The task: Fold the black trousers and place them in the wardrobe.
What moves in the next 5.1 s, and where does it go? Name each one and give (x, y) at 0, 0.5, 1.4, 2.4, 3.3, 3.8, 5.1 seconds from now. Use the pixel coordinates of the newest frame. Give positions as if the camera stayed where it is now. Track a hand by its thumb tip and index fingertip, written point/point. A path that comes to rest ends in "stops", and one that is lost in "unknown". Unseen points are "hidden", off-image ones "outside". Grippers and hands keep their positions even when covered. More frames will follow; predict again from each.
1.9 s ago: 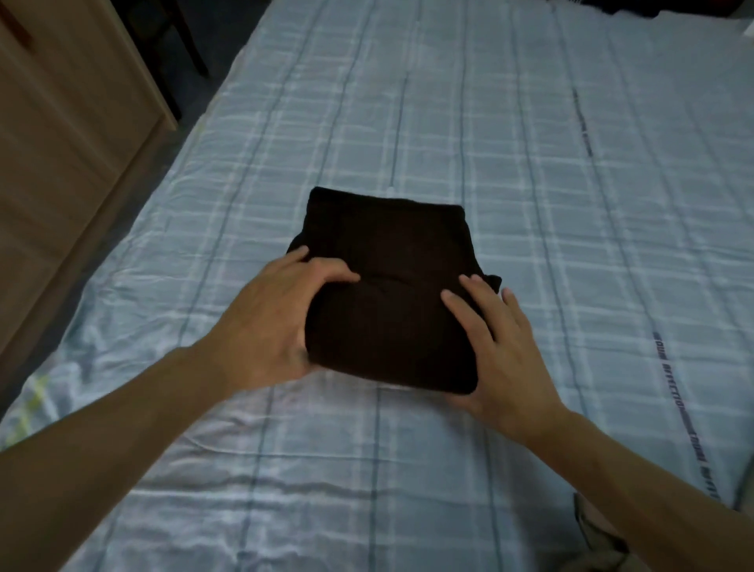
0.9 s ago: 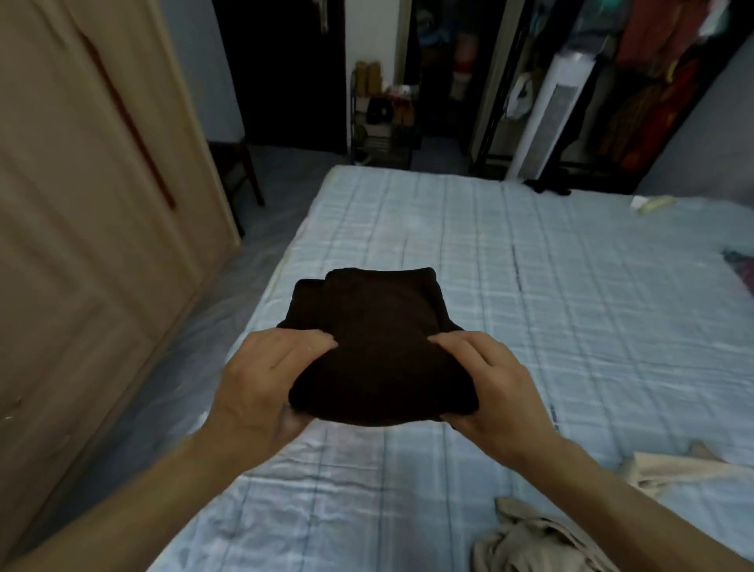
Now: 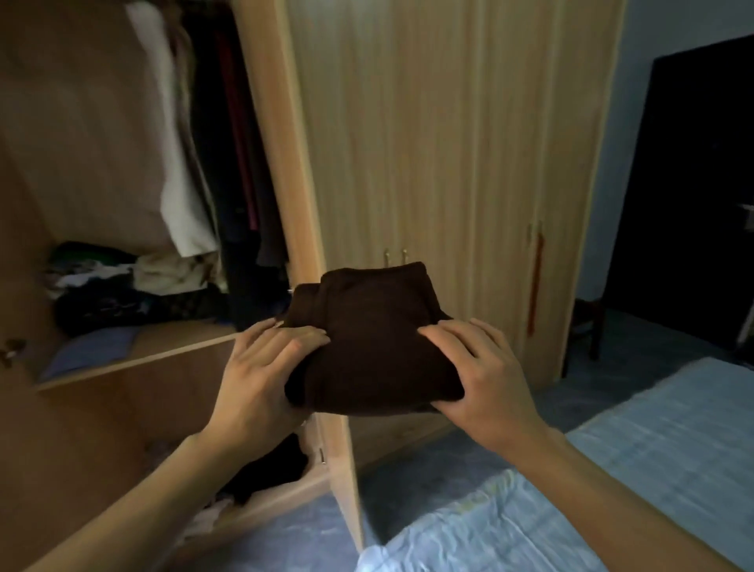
folded black trousers: (372, 340) (45, 436) (55, 473) (163, 388) (207, 400) (239, 431) (248, 433)
left hand: (325, 389)/(328, 342) outside outside (122, 434)/(132, 392) (186, 418)/(189, 395) (227, 449)/(226, 429) (249, 435)/(247, 425)
right hand: (426, 394)/(424, 330) (154, 459)/(118, 389) (136, 484)/(113, 425) (198, 404)/(193, 376) (232, 410)/(225, 391) (259, 436)/(252, 419) (253, 431)/(253, 420)

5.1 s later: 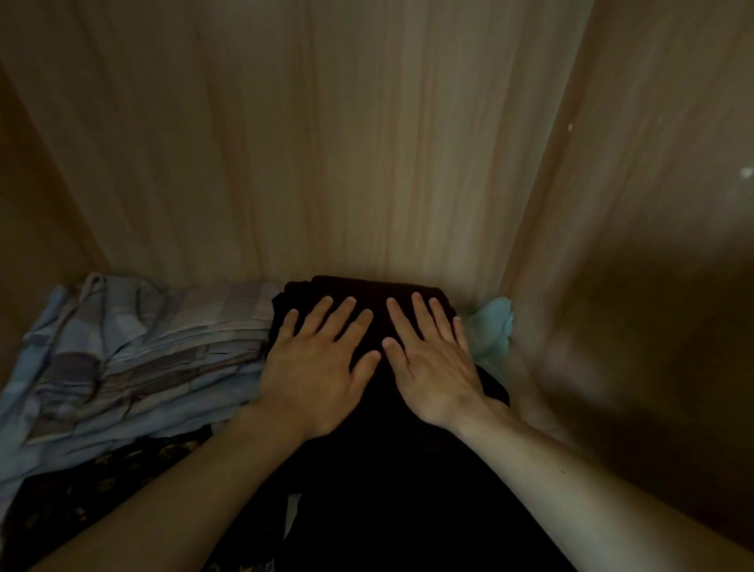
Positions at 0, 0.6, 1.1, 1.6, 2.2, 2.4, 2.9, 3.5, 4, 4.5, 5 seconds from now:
folded black trousers: (371, 336) (341, 362) hidden (309, 529) hidden hidden hidden hidden hidden hidden hidden
left hand: (376, 349)/(369, 305) (356, 350)/(354, 316) (306, 508)/(326, 373) (304, 499)/(330, 374) (321, 443)/(350, 357) (325, 487)/(348, 403) (358, 447)/(345, 379) (351, 427)/(337, 352) unknown
right hand: (389, 337)/(392, 297) (367, 351)/(369, 317) (387, 483)/(398, 364) (374, 466)/(382, 351) (399, 427)/(391, 363) (395, 481)/(386, 405) (365, 456)/(370, 388) (372, 428)/(380, 357) unknown

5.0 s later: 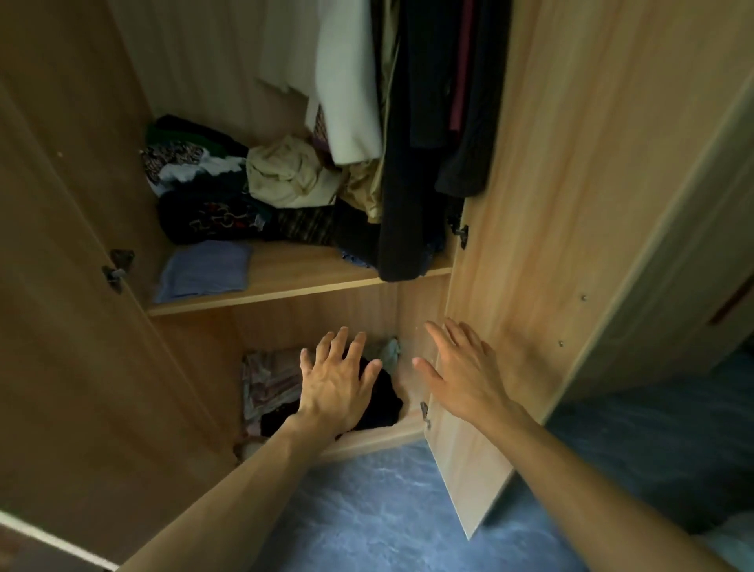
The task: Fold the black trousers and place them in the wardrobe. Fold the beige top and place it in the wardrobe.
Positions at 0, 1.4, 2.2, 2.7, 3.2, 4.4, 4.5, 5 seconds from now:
left hand: (375, 357)/(362, 331) outside unknown

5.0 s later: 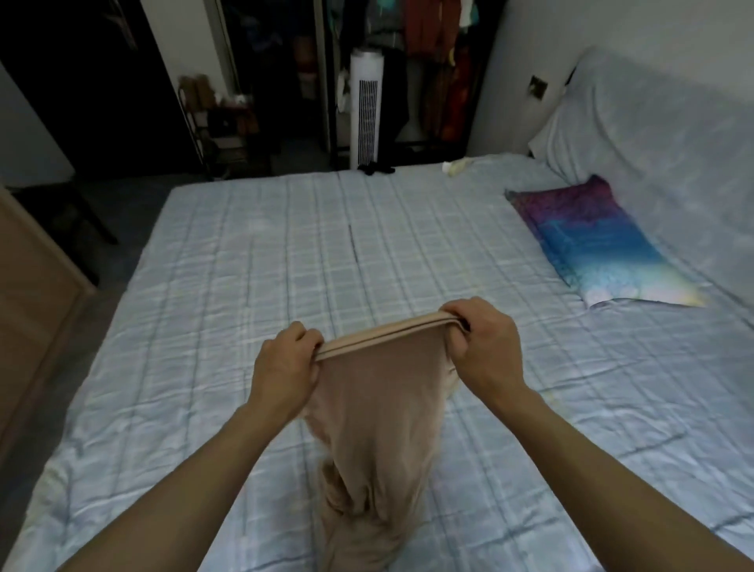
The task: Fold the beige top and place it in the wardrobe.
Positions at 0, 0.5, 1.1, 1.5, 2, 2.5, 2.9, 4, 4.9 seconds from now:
beige long-sleeved top: (379, 436) (404, 393) (389, 333) (375, 344) (338, 345) (312, 272) (306, 184) (344, 515) (344, 515)
left hand: (309, 365)/(317, 354) (252, 313)/(259, 313) (131, 136)/(125, 130) outside (31, 146)/(16, 170) (109, 97)/(114, 83) outside/(49, 1) outside (294, 429)/(294, 419)
right hand: (453, 326)/(442, 314) (522, 230)/(504, 219) (666, 107)/(635, 97) (728, 79)/(697, 63) (530, 129)/(508, 124) (399, 92)/(386, 86) outside (385, 558)/(387, 531) (361, 416)/(358, 403)

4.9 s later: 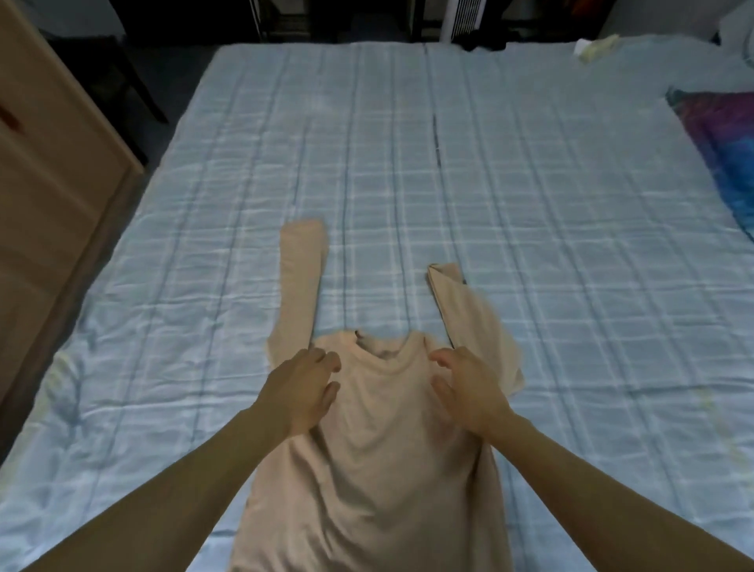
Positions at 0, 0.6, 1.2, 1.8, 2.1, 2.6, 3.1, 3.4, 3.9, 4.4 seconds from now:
beige long-sleeved top: (383, 460) (384, 465) (363, 381) hidden hidden hidden hidden hidden hidden hidden
left hand: (339, 378)/(340, 363) (353, 341)/(353, 333) (281, 204)/(274, 205) unknown
right hand: (433, 376)/(430, 357) (421, 347)/(426, 345) (465, 207)/(463, 215) unknown

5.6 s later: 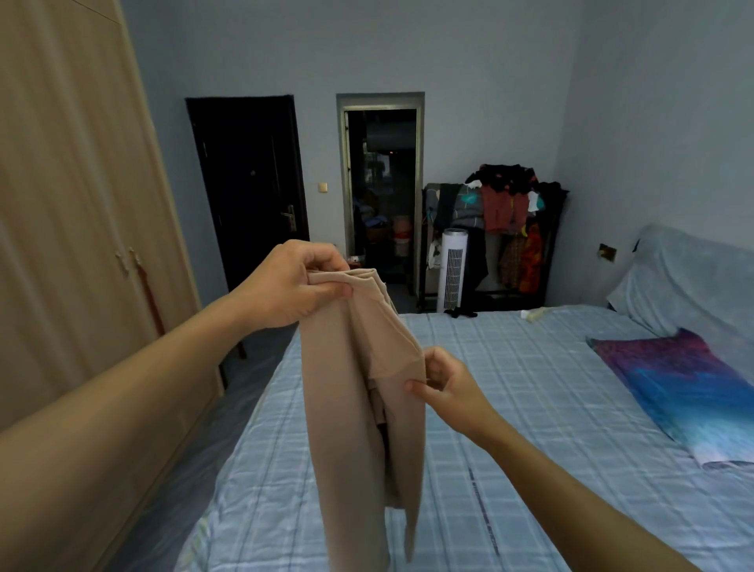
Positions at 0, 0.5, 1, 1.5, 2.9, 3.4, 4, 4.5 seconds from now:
beige long-sleeved top: (357, 413) (325, 424) (338, 441) (334, 429) (478, 454) (443, 435) (402, 317) (432, 420)
left hand: (352, 288)/(350, 283) (322, 296)/(320, 290) (323, 294)/(321, 292) (338, 288)/(332, 285) (416, 333)/(412, 331) (403, 333)/(404, 333) (371, 275)/(372, 275) (394, 426)/(390, 423)
right hand: (405, 383)/(410, 370) (382, 392)/(376, 385) (362, 419)/(368, 389) (355, 412)/(360, 409) (553, 390)/(554, 393) (509, 421)/(509, 421) (459, 308)/(455, 305) (491, 432)/(487, 426)

